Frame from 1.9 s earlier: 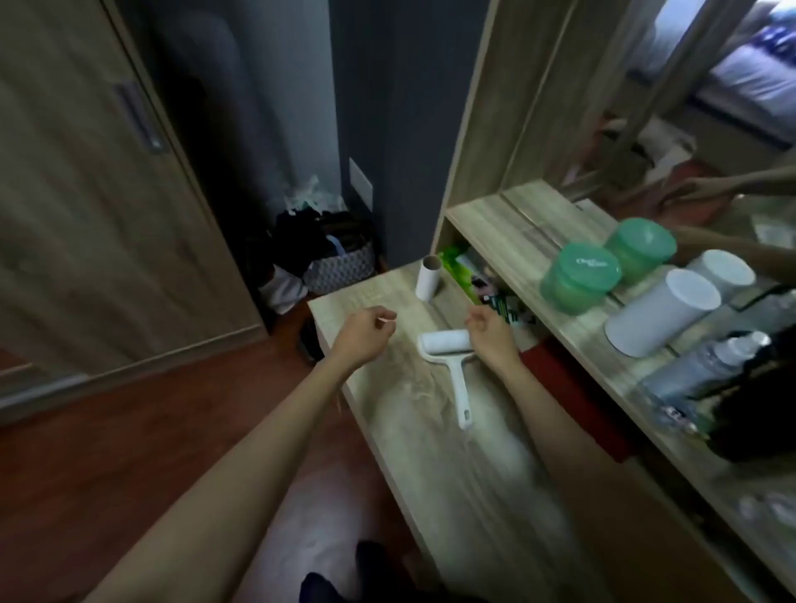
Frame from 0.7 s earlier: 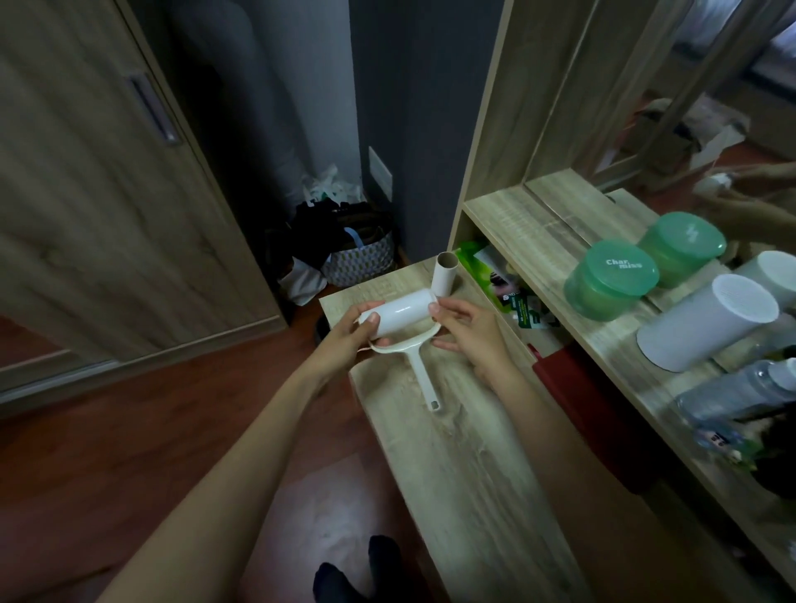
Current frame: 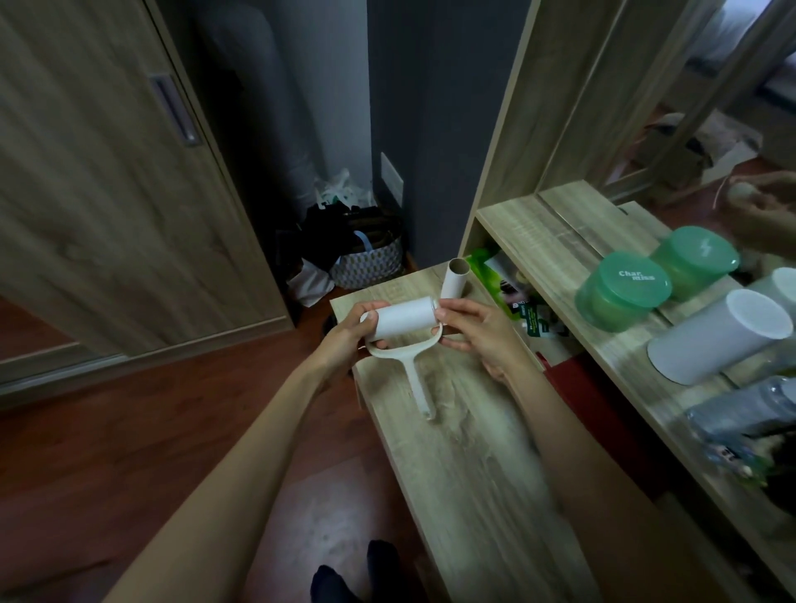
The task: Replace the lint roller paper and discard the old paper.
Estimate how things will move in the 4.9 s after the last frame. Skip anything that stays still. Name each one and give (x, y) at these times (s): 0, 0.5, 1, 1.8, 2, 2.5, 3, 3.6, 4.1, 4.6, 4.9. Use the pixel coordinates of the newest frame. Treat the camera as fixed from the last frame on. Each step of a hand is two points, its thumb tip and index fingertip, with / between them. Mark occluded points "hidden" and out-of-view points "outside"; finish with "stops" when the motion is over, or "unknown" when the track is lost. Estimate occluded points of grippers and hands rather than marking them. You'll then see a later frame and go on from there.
white lint roller handle: (407, 356) (408, 351) (409, 369) (429, 387) (427, 389) (445, 397) (461, 401) (490, 403) stops
glossy white used lint roll: (403, 318) (400, 313) (405, 327) (420, 336) (415, 339) (429, 352) (434, 357) (410, 345) (425, 334) (421, 335) (421, 339)
round white end cap: hidden hidden hidden hidden hidden hidden hidden (383, 355) (394, 340) hidden hidden
left hand: (377, 313)/(389, 308) (379, 311)/(385, 304) (406, 336)/(398, 318) (430, 348)/(426, 320) (425, 348)/(417, 331) (433, 355)/(437, 333) (436, 356)/(433, 347) (407, 347)/(402, 340) (419, 334)/(415, 328) (400, 332)/(405, 330) (401, 331)/(406, 332)
right hand: (437, 315)/(437, 304) (434, 301)/(434, 294) (441, 327)/(439, 314) (446, 326)/(443, 327) (443, 342)/(436, 328) (449, 348)/(456, 340) (457, 351)/(461, 346) (467, 361)/(469, 356) (448, 321)/(446, 317) (426, 339)/(443, 323) (426, 344)/(445, 329)

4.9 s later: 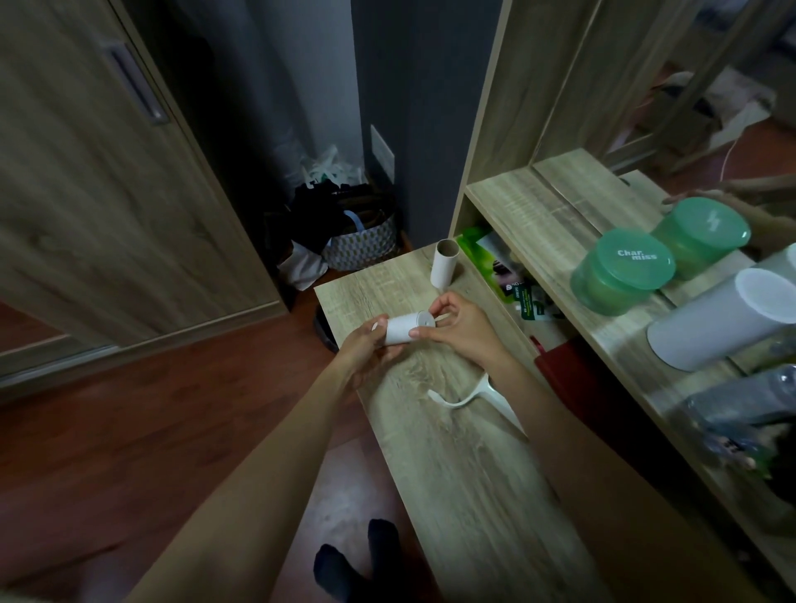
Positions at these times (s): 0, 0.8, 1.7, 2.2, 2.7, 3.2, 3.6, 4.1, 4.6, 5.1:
glossy white used lint roll: (407, 328) (405, 323) (371, 311) (406, 307) (411, 303) (414, 303) (414, 302) (418, 304) (419, 305) (435, 308)
round white end cap: hidden hidden (339, 314) (373, 310) hidden hidden hidden (386, 309) (384, 311) (382, 334)
left hand: (387, 319)/(393, 320) (384, 313)/(390, 312) (356, 313)/(350, 297) (383, 310)/(380, 297) (382, 314)/(388, 308) (384, 307)/(391, 302) (384, 304)/(393, 299) (391, 307)/(398, 300) (394, 309)/(397, 297) (381, 332)/(380, 323)
right hand: (411, 334)/(431, 316) (412, 332)/(432, 316) (441, 331)/(445, 322) (419, 295)/(424, 284) (425, 289)/(435, 278) (429, 290)/(434, 285) (432, 291)/(433, 288) (437, 294)/(439, 290) (440, 294)/(442, 288) (449, 306)/(460, 294)

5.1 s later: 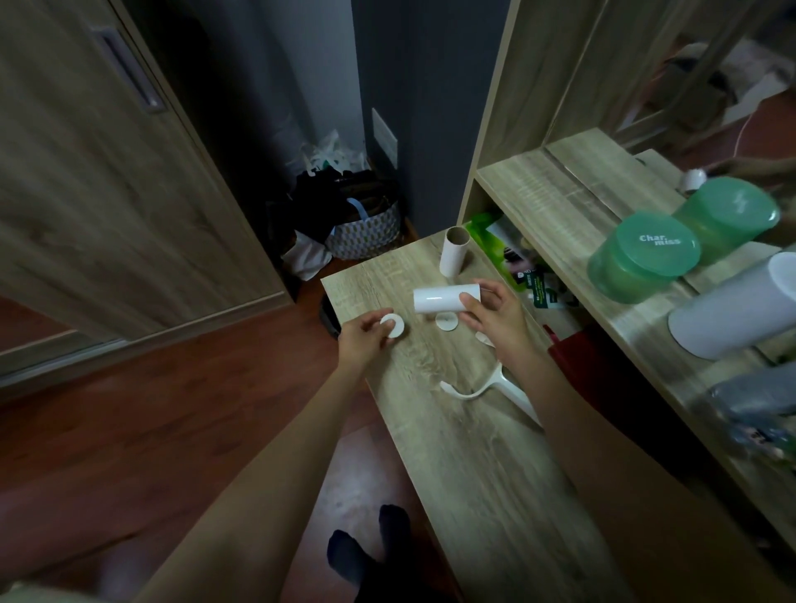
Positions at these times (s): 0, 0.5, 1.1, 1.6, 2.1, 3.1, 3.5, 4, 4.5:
glossy white used lint roll: (446, 298) (445, 299) (349, 264) (283, 263) (325, 282) (329, 284) hidden hidden hidden
left hand: (391, 323)/(389, 314) (400, 327)/(401, 310) (328, 270)/(327, 254) (273, 269)/(269, 265) (318, 282)/(313, 281) (286, 267)/(294, 263) (278, 257)/(288, 246) (396, 338)/(384, 311) (403, 323)/(389, 312)
right hand: (461, 297)/(472, 284) (461, 303)/(470, 287) (368, 265)/(374, 250) (349, 247)/(365, 245) (360, 244)/(370, 245) (361, 246)/(372, 248) (363, 245)/(365, 236) (433, 256)/(442, 225) (447, 255)/(444, 235)

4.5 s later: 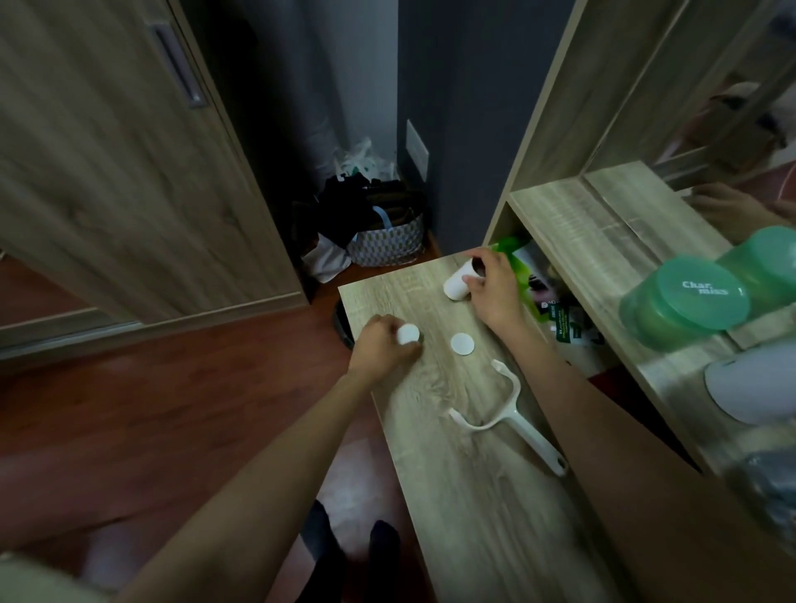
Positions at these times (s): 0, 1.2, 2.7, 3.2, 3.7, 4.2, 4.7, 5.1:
white lint roller handle: (510, 414) (510, 414) (510, 414) (510, 414) (504, 409) (466, 371) (444, 351) (440, 350)
white refill lint roll: (463, 280) (389, 305) (405, 319) (413, 331) (406, 346) (398, 338) (403, 329) (401, 330)
round white end cap: (463, 344) (460, 344) (425, 295) (424, 302) (409, 317) (391, 305) (395, 295) (395, 294)
round white end cap: (408, 334) (354, 306) (382, 349) (401, 365) (404, 385) (404, 376) stops
left hand: (417, 342)/(404, 328) (356, 299)/(360, 300) (394, 348)/(386, 329) (413, 365)/(407, 286) (412, 378)/(401, 315) (408, 361)/(383, 312) (407, 357)/(389, 307) (405, 357)/(388, 304)
right hand: (470, 277)/(469, 256) (451, 326)/(458, 309) (436, 303)/(429, 291) (460, 320)/(460, 306) (506, 384)/(520, 395) (470, 328)/(460, 328) (441, 301)/(433, 291) (437, 300)/(429, 293)

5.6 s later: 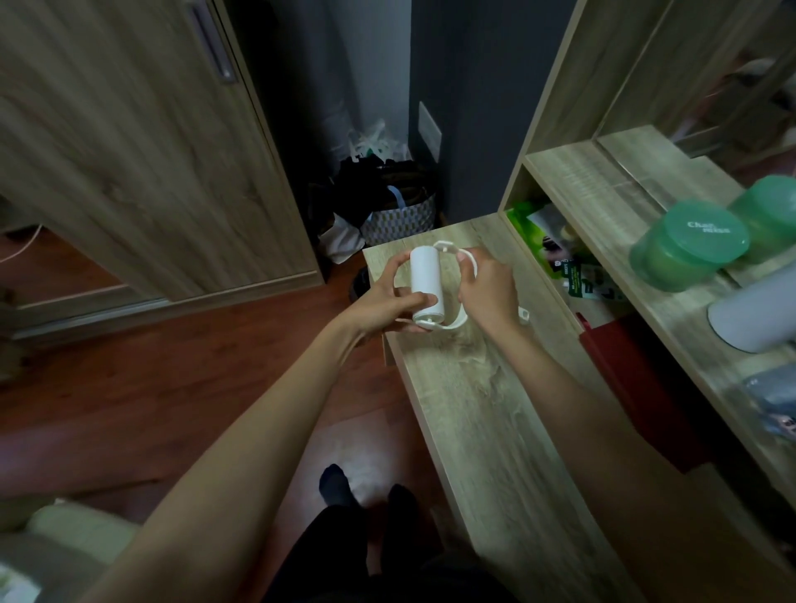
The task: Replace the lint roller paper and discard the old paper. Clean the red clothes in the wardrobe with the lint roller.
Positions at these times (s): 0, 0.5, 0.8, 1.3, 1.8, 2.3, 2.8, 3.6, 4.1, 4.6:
white lint roller handle: (464, 306) (464, 315) (460, 315) (453, 288) (455, 286) (451, 296) (449, 304) (444, 276) (409, 253) (281, 114)
white refill lint roll: (427, 283) (430, 292) (431, 295) (422, 270) (426, 267) (421, 276) (422, 284) (431, 241) (403, 223) (295, 106)
round white end cap: (424, 249) (431, 258) (435, 260) (439, 239) (444, 236) (434, 246) (439, 254) (469, 229) (440, 209) (324, 94)
round white end cap: (429, 320) (428, 329) (426, 331) (404, 302) (407, 299) (407, 310) (405, 316) (392, 253) (365, 236) (263, 117)
left hand: (434, 303)/(418, 257) (434, 313)/(423, 263) (433, 313)/(425, 264) (415, 290)/(415, 260) (416, 287)/(420, 258) (425, 295)/(423, 263) (423, 305)/(424, 266) (417, 251)/(415, 238) (357, 212)/(362, 210) (217, 112)/(216, 98)
right hand: (466, 253)/(459, 253) (467, 273)/(460, 282) (462, 272)/(456, 282) (463, 254)/(449, 263) (466, 254)/(451, 260) (455, 268)/(464, 306) (457, 274)/(463, 314) (459, 267)/(441, 314) (429, 250)/(414, 296) (316, 131)/(303, 170)

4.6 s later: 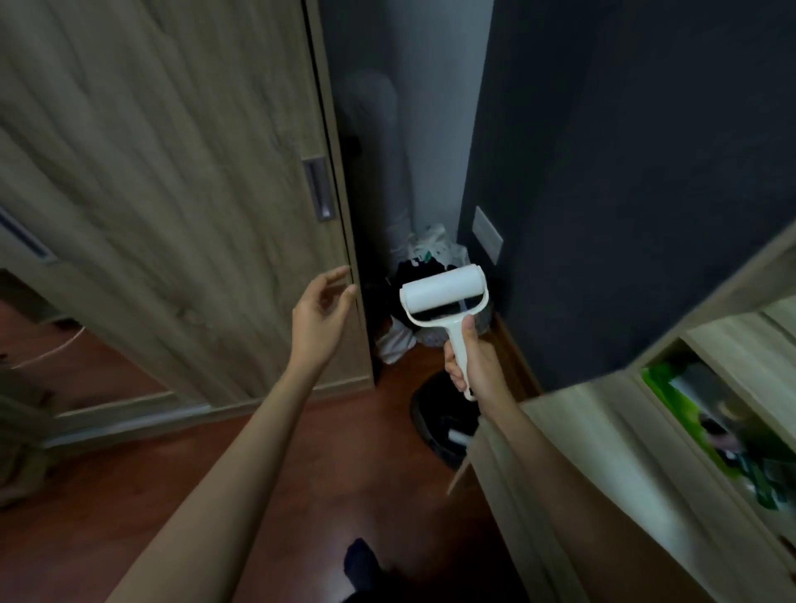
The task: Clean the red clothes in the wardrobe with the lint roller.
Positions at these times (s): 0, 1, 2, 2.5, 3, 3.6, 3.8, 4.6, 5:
white lint roller handle: (454, 324) (354, 190) (167, 187) (88, 185) (55, 174) (58, 139) (70, 127) outside outside
white refill lint roll: (442, 290) (349, 164) (160, 157) (75, 154) (36, 142) (35, 107) (42, 94) outside outside
round white end cap: (479, 280) (376, 157) (188, 151) (102, 143) (63, 128) (64, 93) (71, 79) outside outside
round white end cap: (404, 300) (320, 170) (129, 162) (41, 164) (1, 155) outside (6, 110) outside outside
wooden sliding wardrobe door: (187, 218) (192, 168) outside outside outside outside stops
left hand: (351, 291)/(349, 274) (315, 189)/(280, 138) (117, 211)/(60, 167) (43, 226)/outside (9, 231)/outside outside (7, 164)/outside outside outside
right hand: (466, 318)/(447, 359) (363, 184)/(344, 218) (162, 178)/(158, 203) (80, 175)/(85, 204) (47, 165)/(51, 196) (58, 130)/(50, 159) (74, 121)/(53, 145) outside outside

